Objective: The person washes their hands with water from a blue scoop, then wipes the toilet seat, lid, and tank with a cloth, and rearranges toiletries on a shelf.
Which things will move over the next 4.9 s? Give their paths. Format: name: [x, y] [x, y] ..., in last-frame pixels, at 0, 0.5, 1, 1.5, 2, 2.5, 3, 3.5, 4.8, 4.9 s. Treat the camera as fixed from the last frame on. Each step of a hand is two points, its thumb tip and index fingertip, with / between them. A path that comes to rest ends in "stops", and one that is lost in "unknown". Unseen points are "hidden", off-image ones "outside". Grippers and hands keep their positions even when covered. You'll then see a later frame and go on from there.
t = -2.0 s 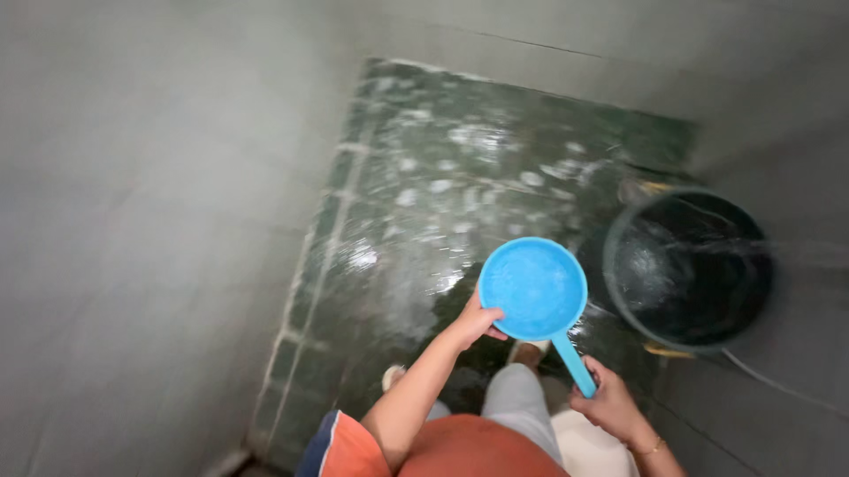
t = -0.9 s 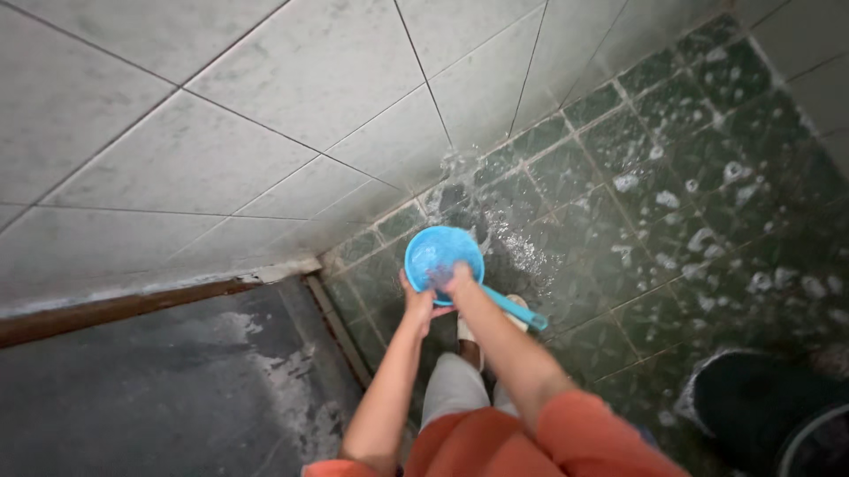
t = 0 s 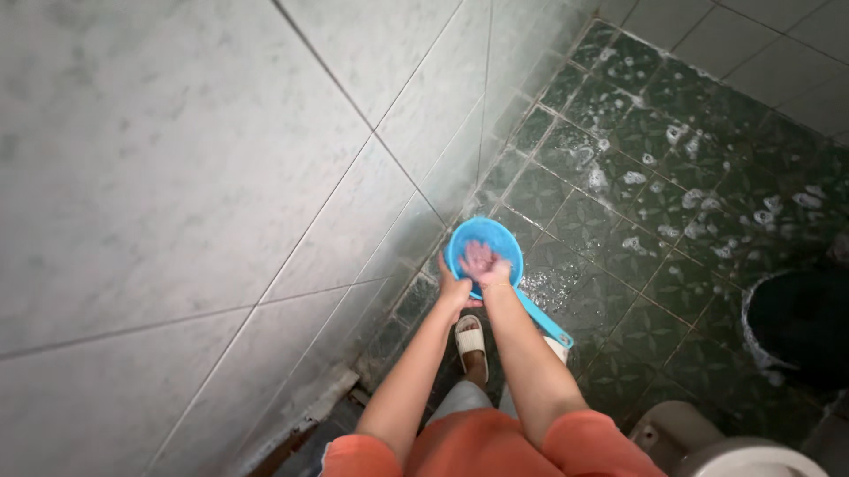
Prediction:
blue plastic water scoop: [484, 257] [548, 260] [535, 256] [532, 228] [523, 268] [515, 214] [605, 286] [740, 385] [713, 319] [671, 274]
left hand: [471, 283]/[441, 255] [529, 275]/[505, 246] [513, 275]/[492, 242] [509, 249]/[494, 217] [495, 253]/[483, 251] [471, 253]/[468, 246] [494, 254]/[495, 247] [528, 275]/[530, 267] [661, 246]/[666, 244] [639, 227]/[639, 232]
right hand: [493, 249]/[478, 240] [557, 243]/[538, 232] [536, 243]/[523, 232] [546, 240]/[561, 228] [534, 284]/[537, 279] [530, 218]/[528, 227] [585, 316]/[610, 312] [698, 378]/[695, 381] [664, 396]/[686, 382] [661, 362]/[682, 347]

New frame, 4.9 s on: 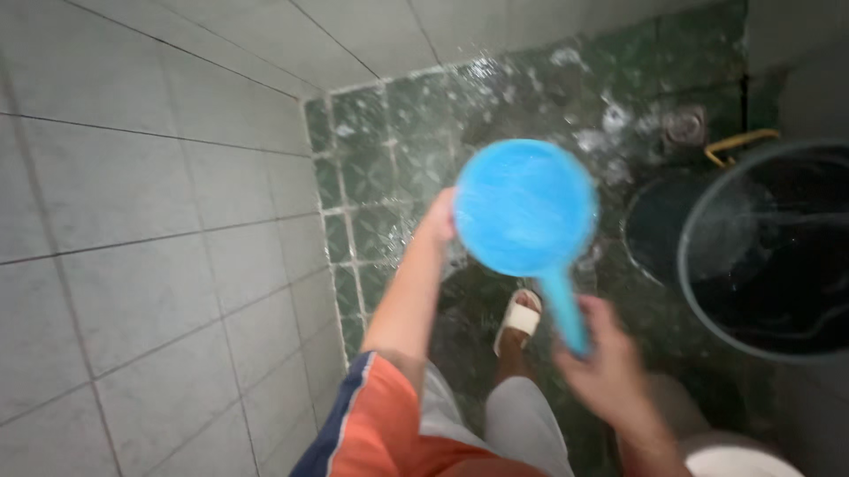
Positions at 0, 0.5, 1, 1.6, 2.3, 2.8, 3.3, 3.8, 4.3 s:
blue plastic water scoop: [524, 209] [347, 134] [405, 140] [706, 224] [708, 198] [664, 350] outside outside outside
left hand: [475, 182]/[489, 180] [319, 167]/[325, 164] [386, 128]/[387, 121] [436, 218]/[435, 205] [453, 244]/[455, 232] [491, 241]/[492, 208] [635, 153]/[635, 144] [538, 222]/[536, 220] [539, 272]/[533, 263]
right hand: [562, 342]/[575, 299] [398, 240]/[394, 209] [457, 242]/[455, 208] [673, 268]/[692, 269] [647, 281]/[669, 265] outside/[661, 470] outside outside outside

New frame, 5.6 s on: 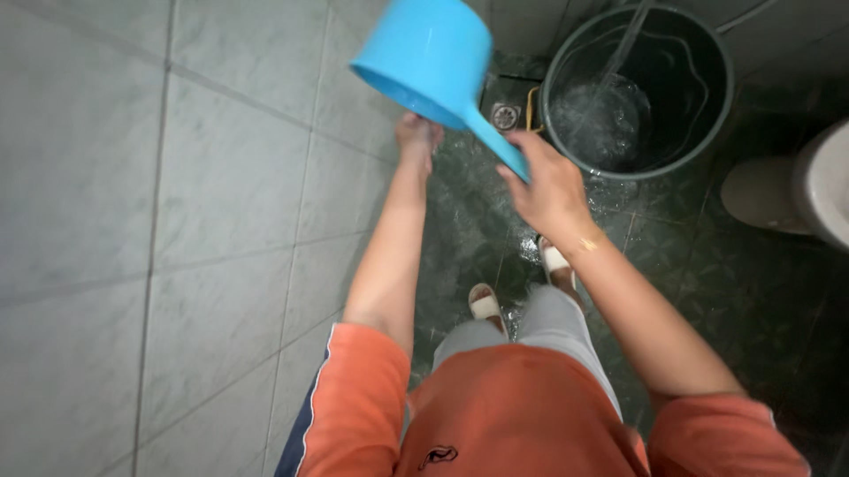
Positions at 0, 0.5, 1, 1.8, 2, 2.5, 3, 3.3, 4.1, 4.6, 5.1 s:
blue plastic water scoop: [424, 61] [555, 139] [522, 98] [572, 244] [711, 390] outside outside outside [698, 322] [565, 147] [507, 110]
left hand: [425, 112]/[433, 107] [393, 209]/[393, 204] [383, 213]/[383, 208] [513, 190]/[513, 185] [560, 267]/[562, 254] [564, 328]/[564, 313] [595, 413]/[593, 396] [594, 420]/[591, 401] [420, 274]/[426, 264] [418, 255]/[420, 249] [421, 232]/[423, 227]
right hand: [502, 169]/[512, 139] [556, 169]/[571, 166] [521, 148]/[523, 140] [571, 394]/[583, 361] outside outside outside outside [655, 377]/[678, 381] [582, 172]/[590, 179] [523, 164]/[525, 155]

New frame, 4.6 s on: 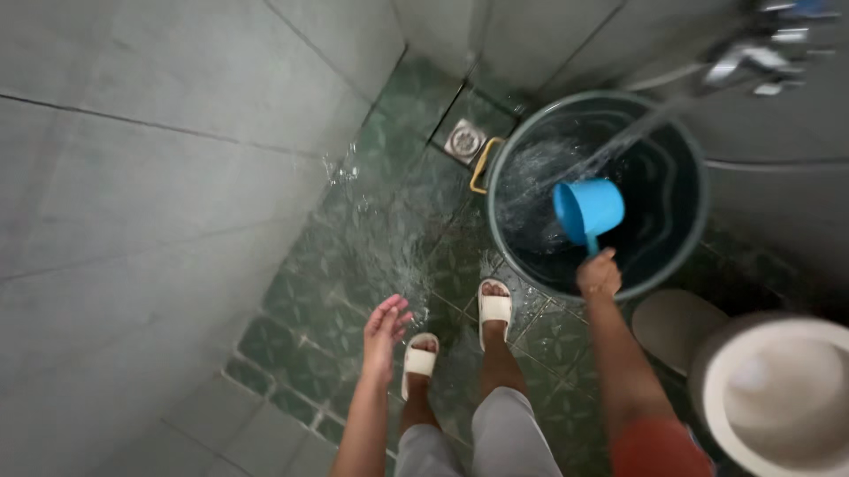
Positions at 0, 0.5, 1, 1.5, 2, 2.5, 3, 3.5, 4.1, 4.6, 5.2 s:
blue plastic water scoop: [589, 211] [538, 147] [583, 284] outside outside [740, 217] [532, 184] [536, 144] [273, 73] [422, 52] [563, 170]
left hand: [393, 309]/[397, 297] [403, 284]/[407, 274] [479, 225]/[489, 218] [530, 306]/[531, 294] [530, 317]/[530, 304] [462, 310]/[466, 299] [375, 296]/[379, 288] [397, 221]/[405, 211] [278, 82]/[276, 81] [310, 80]/[299, 58] [377, 303]/[376, 292]
right hand: [598, 247]/[604, 255] [536, 216]/[541, 206] [595, 427]/[604, 402] outside outside [746, 316]/[754, 315] [539, 211]/[542, 210] [549, 263]/[560, 246] [346, 166]/[365, 149] [457, 157]/[482, 144] [553, 206]/[566, 201]

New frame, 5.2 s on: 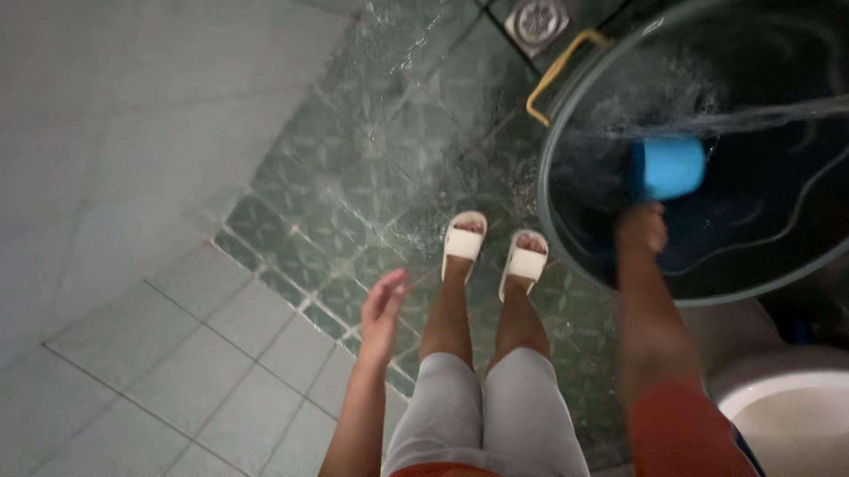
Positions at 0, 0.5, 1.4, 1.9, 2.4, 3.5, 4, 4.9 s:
blue plastic water scoop: [665, 168] [717, 157] outside outside outside [671, 191] [602, 121] outside
left hand: [399, 291]/[400, 274] [414, 309]/[416, 294] [412, 349]/[418, 328] [434, 411]/[438, 391] [484, 476]/[486, 456] [435, 357]/[438, 339] [436, 339]/[437, 324] [499, 437]/[504, 417]
right hand: [634, 209]/[650, 207] [647, 269]/[654, 268] outside outside outside [662, 261]/[674, 262] [580, 197]/[590, 190] outside

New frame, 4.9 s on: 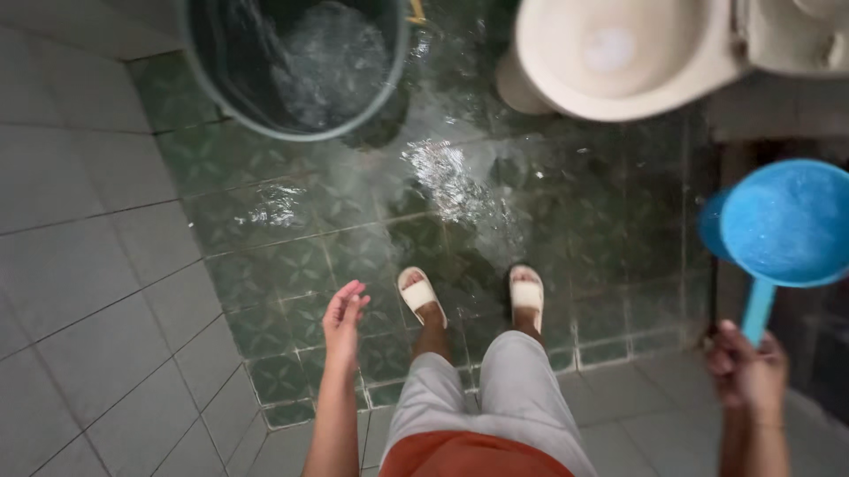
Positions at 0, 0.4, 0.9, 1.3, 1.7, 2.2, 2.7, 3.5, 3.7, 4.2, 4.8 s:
blue plastic water scoop: [785, 224] [832, 308] [676, 290] [649, 234] [374, 22] [311, 61] [233, 82] [211, 357] [151, 337] [225, 47] [255, 102]
left hand: [356, 297]/[356, 283] [448, 321]/[446, 307] [491, 357]/[486, 341] [425, 350]/[424, 337] [279, 308]/[280, 296] [266, 285]/[267, 277] [266, 260]/[271, 251] [256, 352]/[263, 340] [177, 320]/[182, 310] [207, 304]/[201, 299] [255, 310]/[258, 303]
right hand: [725, 326]/[733, 346] [802, 366]/[804, 368] [667, 342]/[685, 337] [645, 308]/[659, 304] [416, 131]/[429, 126] [333, 98]/[337, 90] [310, 125]/[304, 111] [280, 325]/[265, 318] [231, 307]/[211, 301] [294, 117]/[307, 104] [302, 132]/[300, 125]

